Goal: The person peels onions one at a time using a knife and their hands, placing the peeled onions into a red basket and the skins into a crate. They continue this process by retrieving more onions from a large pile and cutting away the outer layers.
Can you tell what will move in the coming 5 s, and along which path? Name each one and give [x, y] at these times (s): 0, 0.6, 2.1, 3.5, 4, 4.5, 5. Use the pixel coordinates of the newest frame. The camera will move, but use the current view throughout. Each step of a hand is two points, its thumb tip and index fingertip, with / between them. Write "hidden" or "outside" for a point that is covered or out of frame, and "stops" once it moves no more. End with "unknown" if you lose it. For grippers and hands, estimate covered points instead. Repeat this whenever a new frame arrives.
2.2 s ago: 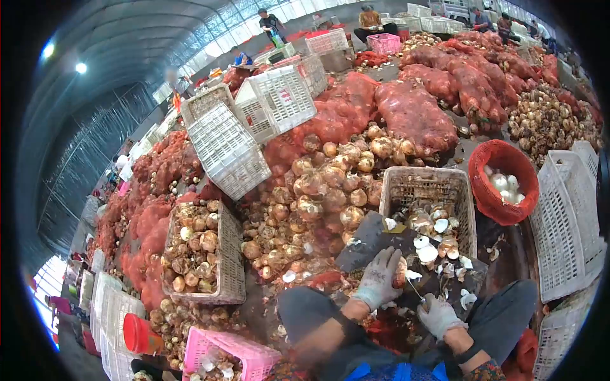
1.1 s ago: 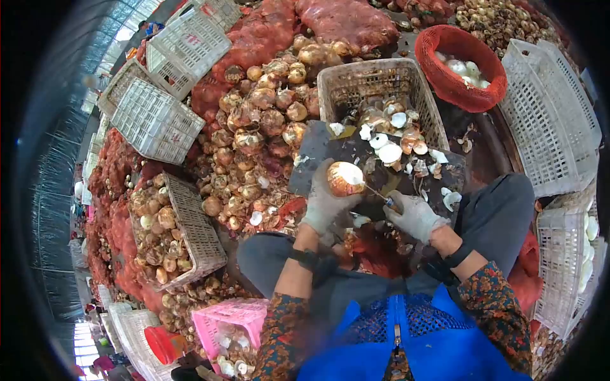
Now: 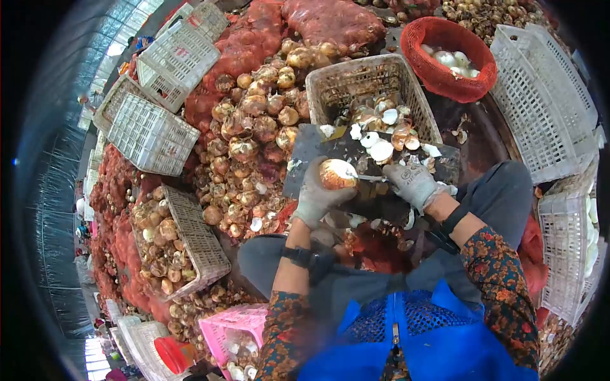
large yellow onion: [337, 176] [344, 185] [352, 183] [361, 179] stops
small paring knife: [374, 178] [394, 175] [381, 187] [384, 179] stops
left hand: [354, 192]/[329, 160] [337, 196]/[338, 163] [341, 177]/[347, 172] [368, 195]/[340, 168] stops
right hand: [393, 185]/[390, 173] [391, 187]/[387, 175] [374, 197]/[380, 190] [379, 194]/[386, 188] stops

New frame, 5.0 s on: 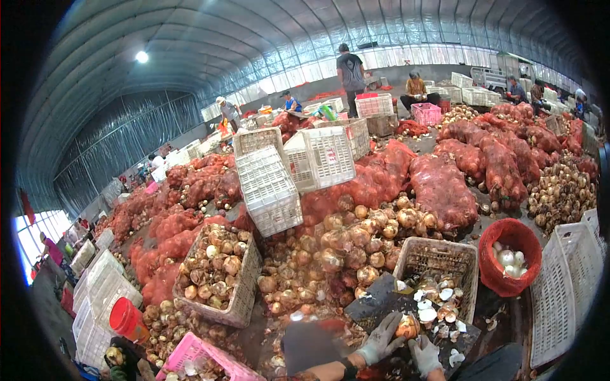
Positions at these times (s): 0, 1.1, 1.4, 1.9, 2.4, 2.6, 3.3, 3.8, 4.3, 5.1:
small paring knife: [418, 334] [426, 339] [418, 338] [418, 339] [409, 341] [407, 343] [411, 340] [414, 336] [421, 329] [424, 329]
left hand: [403, 337]/[399, 314] [404, 339]/[400, 315] [404, 340]/[402, 315] [404, 335]/[399, 312] [397, 315]/[388, 306] [398, 314]/[388, 305] [402, 324]/[398, 307] [406, 325]/[404, 308] [408, 326]/[404, 309] [410, 336]/[412, 316]
right hand: [410, 343]/[417, 342] [421, 349]/[422, 349] [415, 349]/[418, 346] [415, 349]/[416, 350] [404, 352]/[403, 352] [402, 355]/[400, 356] [408, 353]/[415, 346] [414, 348]/[422, 344] [420, 339]/[412, 341] [425, 339]/[432, 334]

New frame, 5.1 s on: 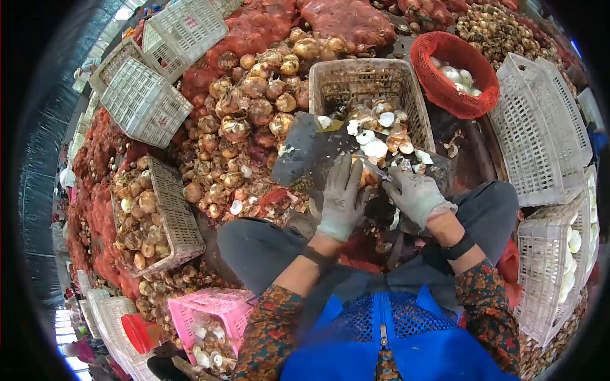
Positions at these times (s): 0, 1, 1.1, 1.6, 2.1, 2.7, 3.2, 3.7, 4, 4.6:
large yellow onion: [365, 172] [361, 170] [364, 168] [355, 177] [350, 192] [356, 190] [315, 161] [307, 163] stops
small paring knife: [380, 172] [386, 176] [389, 175] [380, 153] [385, 157] [410, 130] [394, 150] [344, 196] [343, 196] [343, 184]
left hand: [366, 187]/[356, 159] [366, 186]/[352, 157] [366, 187]/[353, 159] [369, 194]/[332, 161] [353, 195]/[350, 170] [356, 209]/[364, 172] [307, 184]/[320, 160] [303, 176]/[312, 158] [305, 176]/[313, 160] [301, 171]/[313, 156]
right hand: [388, 187]/[394, 176] [387, 190]/[387, 185] [387, 188]/[386, 183] [376, 166]/[383, 163] [372, 174]/[375, 172] [399, 144]/[395, 153] [390, 167]/[394, 153] [355, 216]/[354, 192] [357, 216]/[354, 191] [342, 199]/[345, 184]

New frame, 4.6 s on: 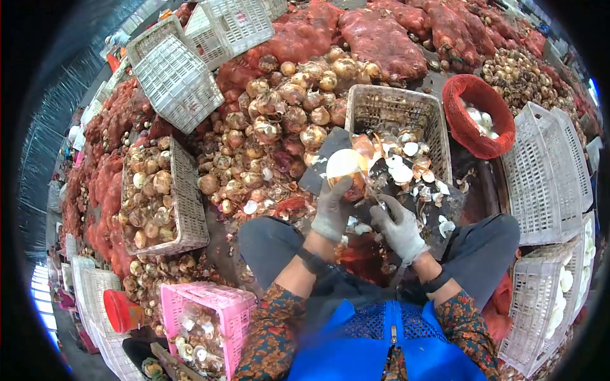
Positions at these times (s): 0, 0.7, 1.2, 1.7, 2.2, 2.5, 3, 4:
large yellow onion: [347, 173] [376, 192] [374, 191] [373, 195] [374, 192] [384, 200] [385, 212] [369, 197]
small paring knife: [376, 198] [405, 189] [418, 185] [382, 194] [425, 178] [424, 183] [421, 193] [393, 225]
left hand: [344, 180]/[352, 168] [374, 202]/[382, 184] [371, 201]/[379, 180] [371, 206]/[375, 188] [371, 208]/[376, 185] [388, 218]/[390, 187] [382, 221]/[389, 197] [380, 213]/[368, 185]
right hand: [375, 211]/[377, 199] [395, 194]/[399, 188] [414, 193]/[419, 171] [394, 211]/[395, 182] [427, 186]/[419, 185] [400, 211]/[398, 186] [410, 192]/[414, 191] [403, 242]/[403, 222]

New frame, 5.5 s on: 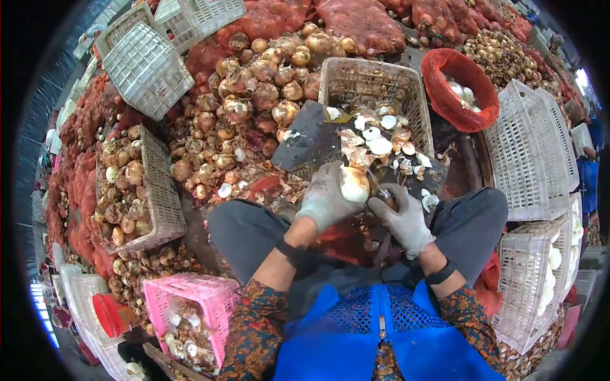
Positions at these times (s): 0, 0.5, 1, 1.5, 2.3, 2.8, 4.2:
small paring knife: [380, 191] [393, 168] [372, 170] [401, 166] [381, 188] [393, 168] [381, 193]
left hand: [360, 203]/[337, 162] [366, 203]/[349, 164] [366, 207]/[351, 164] [358, 189]/[348, 158] [359, 194]/[346, 160] [372, 213]/[361, 164] [360, 195]/[341, 153]
right hand: [372, 201]/[377, 192] [379, 175]/[384, 169] [374, 181]/[379, 173] [397, 174]/[401, 165] [388, 200]/[387, 191] [385, 177]/[392, 165] [393, 208]/[391, 200]

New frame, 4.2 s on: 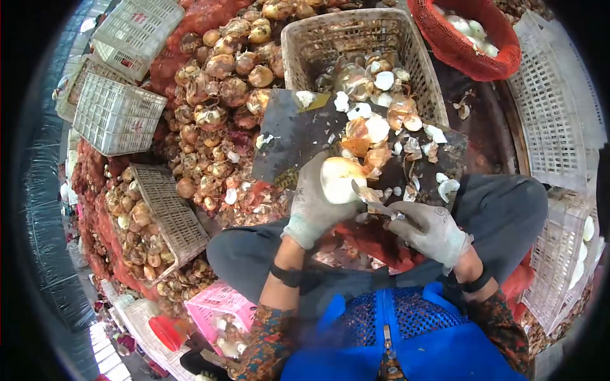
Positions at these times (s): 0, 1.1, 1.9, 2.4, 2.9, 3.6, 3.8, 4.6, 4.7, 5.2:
large yellow onion: [342, 180] [352, 190] [338, 192] [336, 195] [325, 180] [339, 188] [346, 188] [329, 195] [325, 195] [330, 198]
small paring knife: [377, 205] [372, 172] [373, 166] [373, 161] [362, 214] [377, 170] [381, 175] [402, 177] [383, 197] [346, 195]
left hand: [355, 205]/[322, 155] [359, 205]/[334, 159] [348, 232]/[328, 153] [347, 224]/[342, 167] [342, 204]/[305, 155] [357, 208]/[330, 160] [362, 213]/[329, 161] [340, 223]/[322, 161] [334, 223]/[322, 163] [332, 229]/[330, 169]
right hand: [393, 226]/[392, 209] [366, 187]/[377, 168] [395, 170]/[389, 157] [362, 196]/[374, 161] [381, 240]/[379, 215] [379, 192]/[374, 183] [372, 192]/[377, 176] [404, 197]/[405, 181] [392, 221]/[391, 207] [362, 221]/[363, 179]

